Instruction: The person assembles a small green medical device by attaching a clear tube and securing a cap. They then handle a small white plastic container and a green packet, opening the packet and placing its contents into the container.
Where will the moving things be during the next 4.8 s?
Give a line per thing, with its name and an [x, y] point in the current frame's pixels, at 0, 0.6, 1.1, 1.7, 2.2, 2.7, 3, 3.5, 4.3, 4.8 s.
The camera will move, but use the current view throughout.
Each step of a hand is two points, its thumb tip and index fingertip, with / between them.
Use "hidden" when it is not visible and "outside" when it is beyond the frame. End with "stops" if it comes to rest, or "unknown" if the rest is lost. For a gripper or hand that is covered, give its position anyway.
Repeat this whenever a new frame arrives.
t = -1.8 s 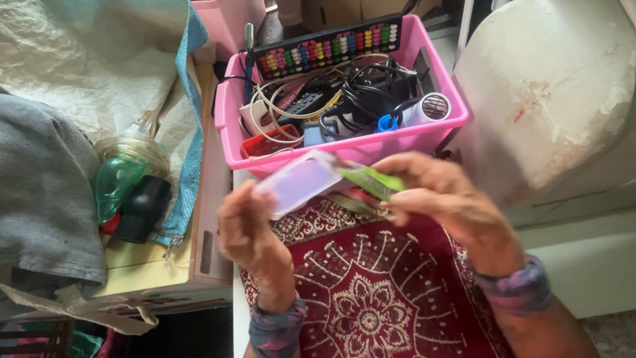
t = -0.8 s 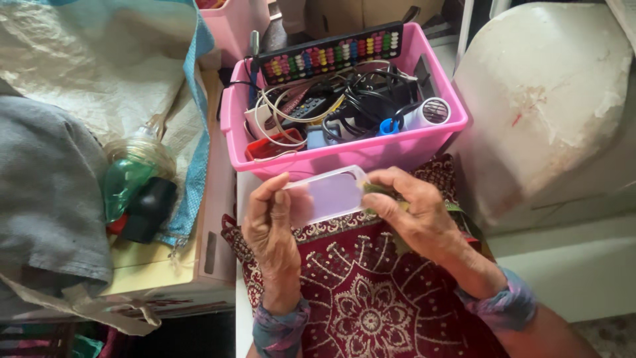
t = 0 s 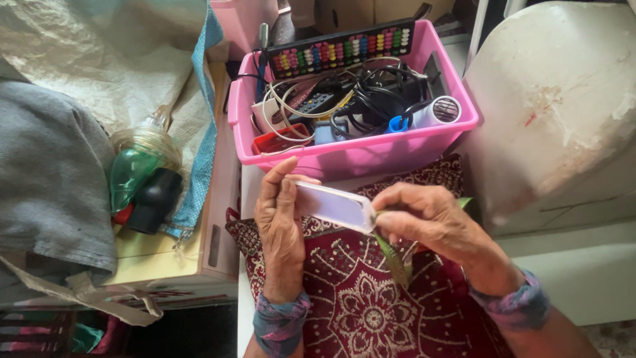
clear ID card holder with green and red lanyard: [334, 207] [368, 221] [345, 204] [354, 208] [361, 229] [359, 252] [350, 243] [277, 198] [275, 204] [335, 217]
left hand: [294, 180]/[297, 163] [372, 240]/[379, 202] [342, 204]/[354, 183] [352, 207]/[362, 186] [359, 223]/[368, 204] [356, 242]/[371, 218] [341, 234]/[352, 194] [236, 190]/[211, 171] [227, 191]/[211, 176] [294, 194]/[290, 173]
right hand: [387, 220]/[375, 212] [404, 189]/[401, 186] [445, 157]/[453, 137] [378, 198]/[385, 171] [404, 184]/[395, 178] [397, 225]/[365, 206] [413, 204]/[393, 198] [423, 208]/[398, 201] [439, 189]/[438, 181] [371, 251]/[360, 225]

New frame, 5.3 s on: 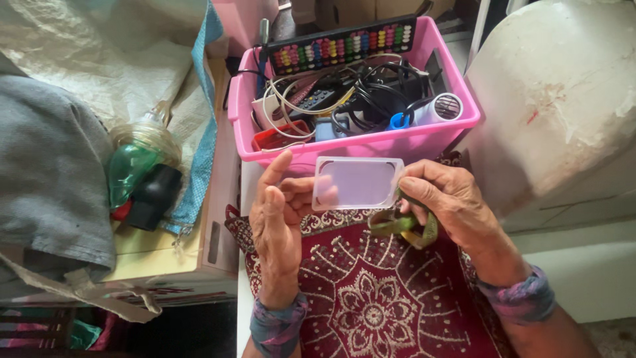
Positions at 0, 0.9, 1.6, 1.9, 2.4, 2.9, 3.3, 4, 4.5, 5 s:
clear ID card holder with green and red lanyard: [358, 184] [357, 185] [346, 196] [341, 197] [357, 212] [362, 207] [283, 179] [307, 198] [351, 207] [320, 198]
left hand: [271, 187]/[287, 151] [302, 189]/[315, 160] [302, 185]/[310, 191] [294, 182]/[305, 187] [369, 231]/[347, 176] [358, 213]/[354, 199] [286, 177]/[277, 164] [304, 198]/[296, 190] [345, 208]/[346, 196] [332, 203]/[321, 197]
right hand: [407, 184]/[398, 187] [403, 202]/[389, 187] [402, 209]/[388, 192] [400, 220]/[386, 192] [396, 225]/[391, 217] [411, 213]/[402, 202] [465, 208]/[468, 186] [392, 237]/[384, 189] [385, 243]/[354, 241] [390, 248]/[383, 247]

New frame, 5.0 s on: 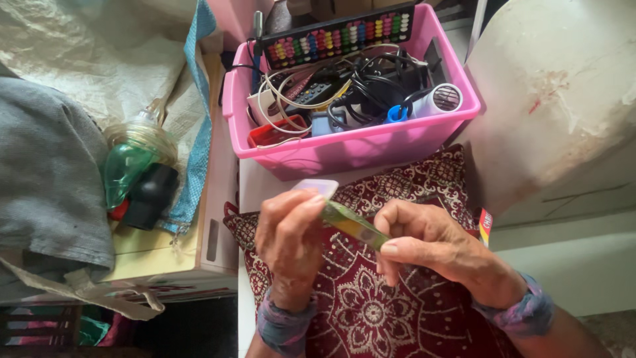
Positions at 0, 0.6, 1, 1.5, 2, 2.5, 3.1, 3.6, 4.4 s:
clear ID card holder with green and red lanyard: [317, 195] [234, 185] [245, 176] [340, 190] [337, 193] [356, 181] [314, 164] [310, 168] [354, 232]
left hand: [329, 200]/[317, 195] [230, 189]/[217, 187] [243, 180]/[230, 177] [344, 194]/[344, 191] [340, 194]/[328, 169] [345, 190]/[342, 186] [310, 177]/[309, 175] [301, 177]/[302, 170] [338, 218]/[345, 207]
right hand: [390, 245]/[383, 244] [425, 262]/[420, 244] [561, 256]/[556, 238] [465, 254]/[468, 217] [364, 209]/[349, 206] [381, 212]/[373, 209] [361, 217]/[344, 218] [364, 213]/[356, 219] [377, 212]/[370, 199]

